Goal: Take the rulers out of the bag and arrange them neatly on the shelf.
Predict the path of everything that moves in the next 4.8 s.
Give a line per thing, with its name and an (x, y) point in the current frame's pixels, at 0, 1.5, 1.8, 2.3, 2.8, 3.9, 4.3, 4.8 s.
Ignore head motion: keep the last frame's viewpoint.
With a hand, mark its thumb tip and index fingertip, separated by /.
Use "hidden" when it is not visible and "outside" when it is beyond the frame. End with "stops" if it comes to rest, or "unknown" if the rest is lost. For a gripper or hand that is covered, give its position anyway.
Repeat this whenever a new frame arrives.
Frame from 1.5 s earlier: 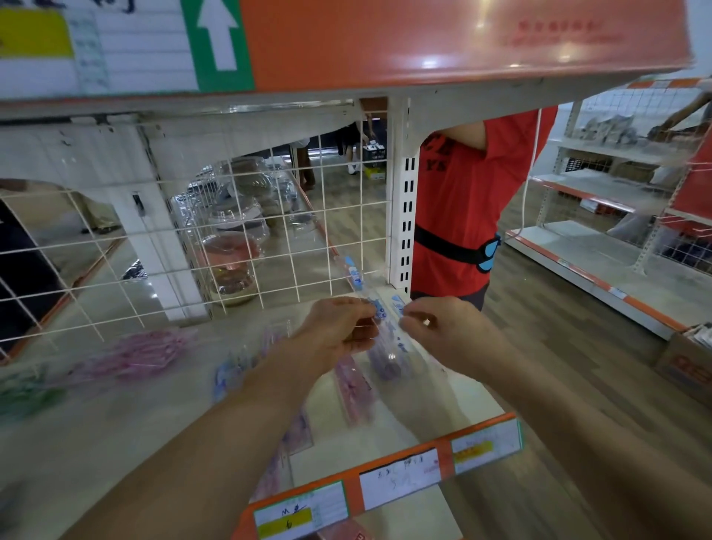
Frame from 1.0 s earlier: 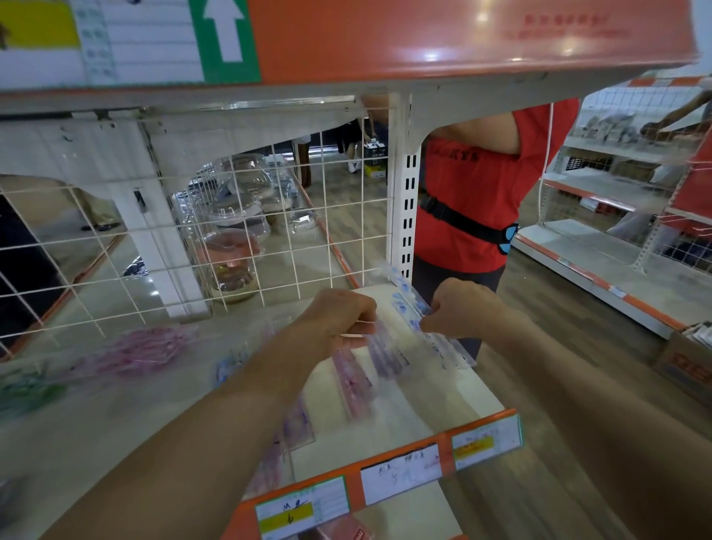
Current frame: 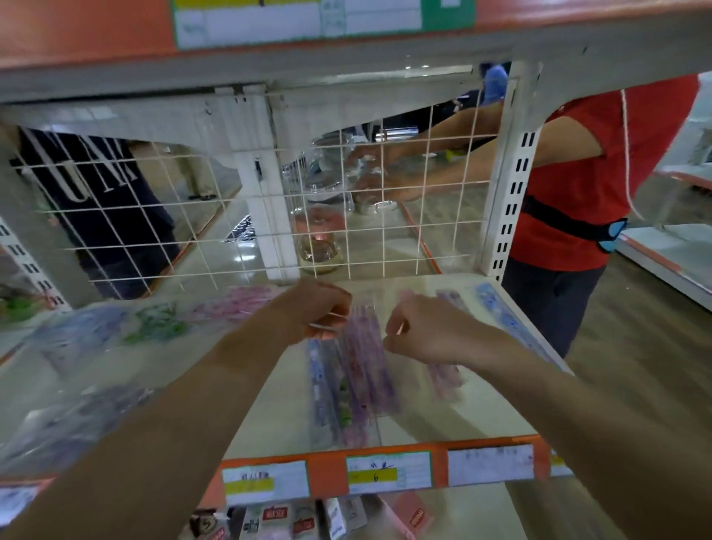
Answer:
green patterned ruler: (338, 390) (360, 354) (355, 315) (376, 315) (413, 290) (410, 292) (413, 330) (400, 343)
purple ruler: hidden hidden hidden (395, 308) (457, 302) (468, 330) stops
left hand: (347, 306)/(353, 304) (315, 309)/(311, 311) (358, 313)/(369, 304) (390, 303)/(398, 299) (423, 286)/(430, 282) (405, 289)/(408, 286) (378, 355)/(376, 348) (332, 320)/(342, 318)
right hand: (383, 335)/(389, 337) (343, 335)/(350, 344) (362, 311)/(360, 317) (401, 304)/(398, 295) (446, 286)/(469, 298) (391, 293)/(412, 284) (399, 325)/(418, 323) (388, 340)/(400, 326)

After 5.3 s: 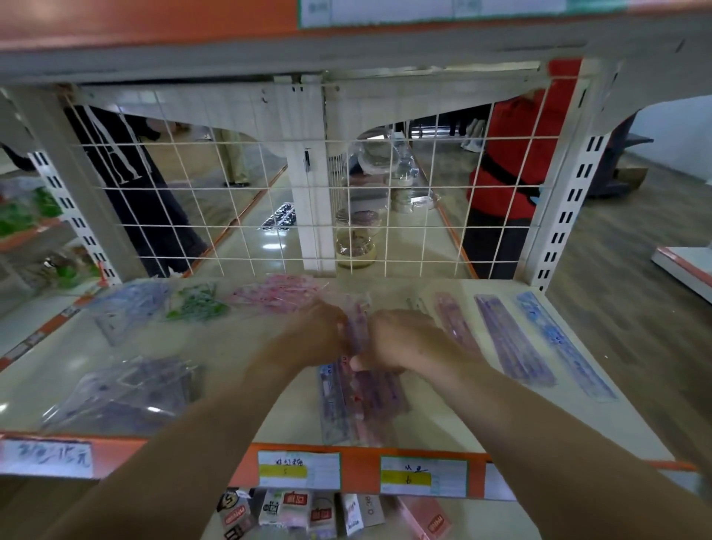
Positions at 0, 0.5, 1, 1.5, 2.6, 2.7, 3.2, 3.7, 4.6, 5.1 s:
purple ruler: (373, 356) (374, 351) (397, 312) (387, 297) (460, 306) (482, 300) (545, 333) (522, 338) (520, 341) (518, 343)
purple ruler: hidden hidden (397, 313) (385, 297) (405, 293) (429, 289) (454, 302) (458, 303) (479, 315) (477, 308)
left hand: (348, 343)/(346, 339) (346, 341)/(343, 335) (397, 301)/(411, 310) (383, 300)/(397, 297) (396, 294)/(410, 296) (416, 286)/(428, 290) (435, 296)/(448, 299) (443, 298)/(454, 305) (471, 293)/(477, 300) (460, 285)/(447, 272)
right hand: (349, 360)/(374, 339) (363, 358)/(390, 352) (400, 309)/(393, 308) (389, 318)/(393, 304) (465, 293)/(454, 301) (492, 292)/(477, 304) (553, 331)/(546, 326) (539, 334)/(531, 337) (463, 321)/(472, 319) (479, 308)/(484, 304)

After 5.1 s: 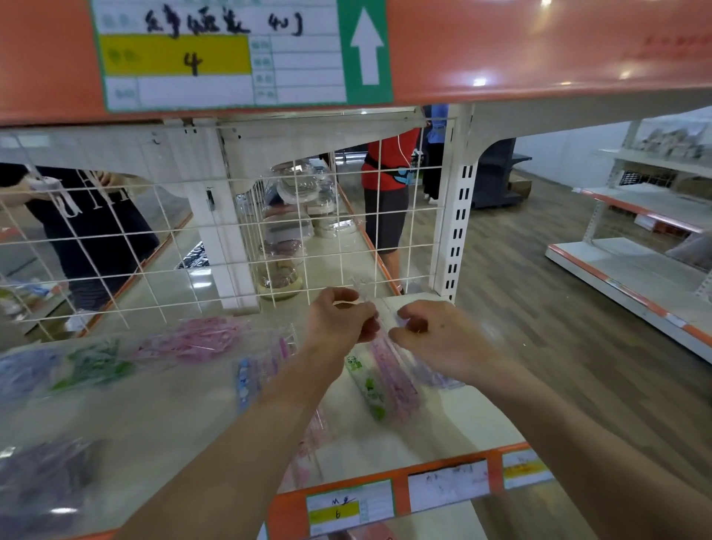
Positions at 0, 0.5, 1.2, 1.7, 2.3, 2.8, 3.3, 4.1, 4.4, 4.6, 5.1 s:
purple ruler: (386, 328) (432, 339) (428, 349) stops
blue patterned ruler: (247, 401) (247, 401) (247, 401) (247, 401) (242, 366) (319, 337) (355, 315) (468, 334) (469, 344) stops
left hand: (372, 307)/(359, 296) (355, 327)/(353, 320) (255, 343)/(258, 333) (260, 351)/(253, 333) (244, 342)/(250, 341) (322, 322)/(318, 323) (363, 317)/(369, 305) (394, 317)/(394, 323) (365, 317)/(366, 321) (326, 317)/(326, 321) (263, 348)/(262, 348)
right hand: (390, 326)/(396, 322) (427, 336)/(453, 332) (269, 389)/(303, 389) (252, 415)/(281, 378) (271, 377)/(290, 394) (330, 342)/(320, 359) (360, 335)/(367, 319) (459, 332)/(477, 337) (459, 342)/(474, 334) (439, 329)/(451, 330) (252, 410)/(290, 395)

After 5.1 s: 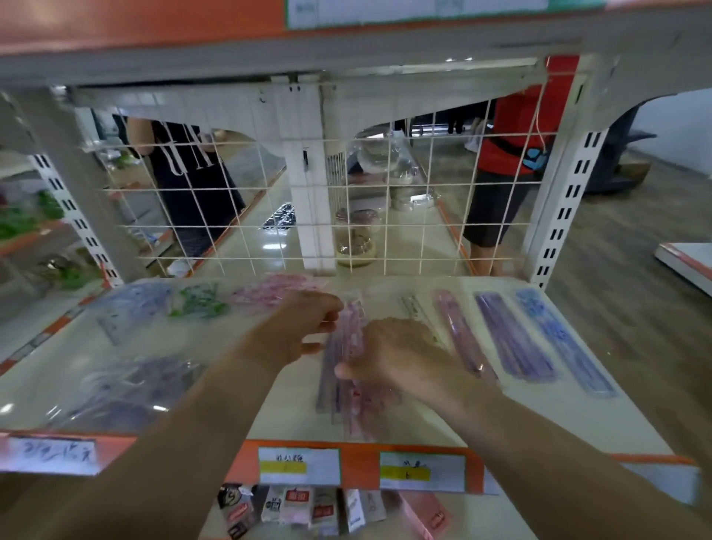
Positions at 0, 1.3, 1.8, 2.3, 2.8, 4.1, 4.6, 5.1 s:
pink patterned ruler: (358, 367) (397, 346) (382, 323) (459, 319) (471, 344) (482, 344) stops
purple ruler: hidden (382, 350) (376, 350) (388, 343) (386, 341) (479, 301) (536, 313) (528, 338)
purple ruler: (332, 365) (374, 351) (371, 351) (381, 341) (379, 338) (467, 300) stops
left hand: (344, 308)/(344, 307) (387, 314)/(397, 315) (385, 312)/(385, 313) (384, 304)/(390, 302) (385, 302)/(393, 299) (462, 284)/(462, 285) (457, 278)/(460, 279) (459, 284)/(461, 287)
right hand: (331, 363)/(365, 356) (398, 309)/(397, 305) (380, 320)/(393, 300) (435, 301)/(443, 284) (442, 308)/(452, 311) (455, 305)/(474, 304) (530, 302)/(535, 318) (526, 296)/(533, 315)

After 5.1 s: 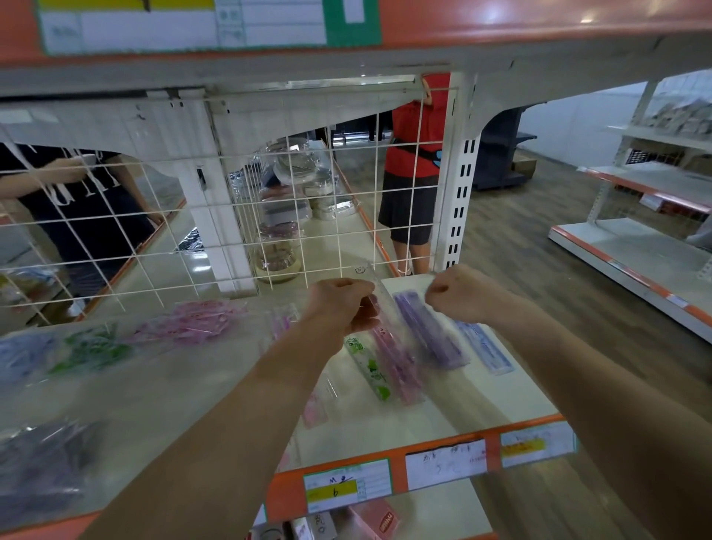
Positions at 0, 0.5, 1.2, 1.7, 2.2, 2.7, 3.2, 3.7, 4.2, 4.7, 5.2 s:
purple ruler: (378, 308) (399, 294) (407, 295) (430, 329) stops
pale pink stencil ruler: hidden hidden hidden (297, 376) (297, 376) (297, 376) (289, 366) (283, 343) (318, 309) (307, 360) (309, 356)
bunch of pink patterned rulers: (271, 414) (271, 414) (271, 414) (271, 414) (271, 414) (271, 414) (271, 414) (267, 398) (264, 382) (260, 386) (255, 386)
left hand: (372, 290)/(374, 292) (392, 292)/(386, 283) (395, 294)/(394, 291) (345, 307)/(343, 305) (278, 324)/(281, 315) (271, 323)/(268, 318) (265, 313)/(262, 325) (289, 332)/(301, 326) (263, 323)/(270, 320) stops
right hand: (433, 293)/(441, 309) (403, 295)/(389, 300) (398, 309)/(427, 306) (417, 319)/(440, 312) (282, 361)/(307, 355) (279, 375)/(297, 367) (299, 357)/(307, 357) (294, 341)/(288, 342) (336, 312)/(330, 312) (325, 348)/(327, 342) (318, 341)/(315, 341)

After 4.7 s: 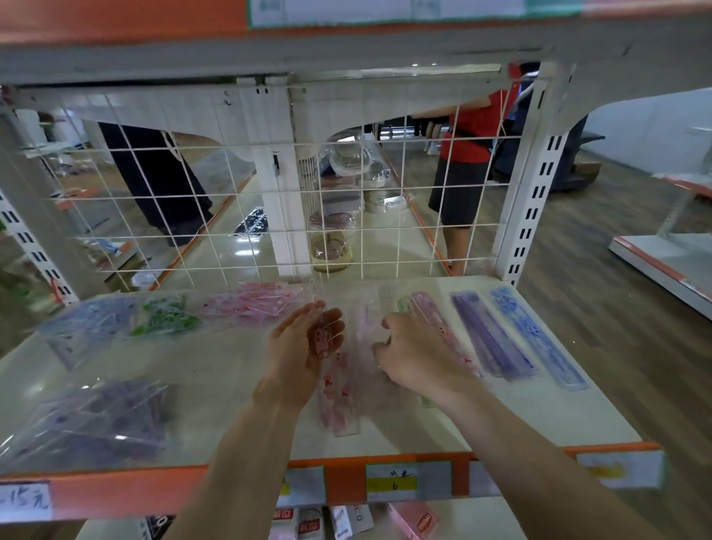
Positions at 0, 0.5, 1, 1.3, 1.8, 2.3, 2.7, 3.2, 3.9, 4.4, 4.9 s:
pale pink stencil ruler: (375, 351) (379, 347) (391, 346) stops
bunch of pink patterned rulers: (335, 371) (332, 370) (319, 357) (323, 370) (316, 375) (309, 377) (313, 372) (301, 359) (308, 362) (278, 358) (394, 310)
left hand: (320, 312)/(329, 305) (323, 313)/(329, 306) (334, 315)/(339, 315) (320, 338)/(321, 345) (334, 352)/(329, 351) (330, 357)/(322, 356) (322, 331)/(323, 337) (309, 349)/(307, 341) (322, 349)/(302, 346) (304, 350)/(302, 354) (410, 276)/(416, 281)
right hand: (386, 340)/(385, 335) (380, 333)/(375, 333) (330, 352)/(327, 358) (329, 375)/(320, 372) (325, 375)/(299, 354) (321, 384)/(300, 352) (321, 388)/(302, 357) (331, 346)/(329, 340) (344, 347)/(345, 324) (334, 315)/(328, 308) (410, 288)/(406, 288)

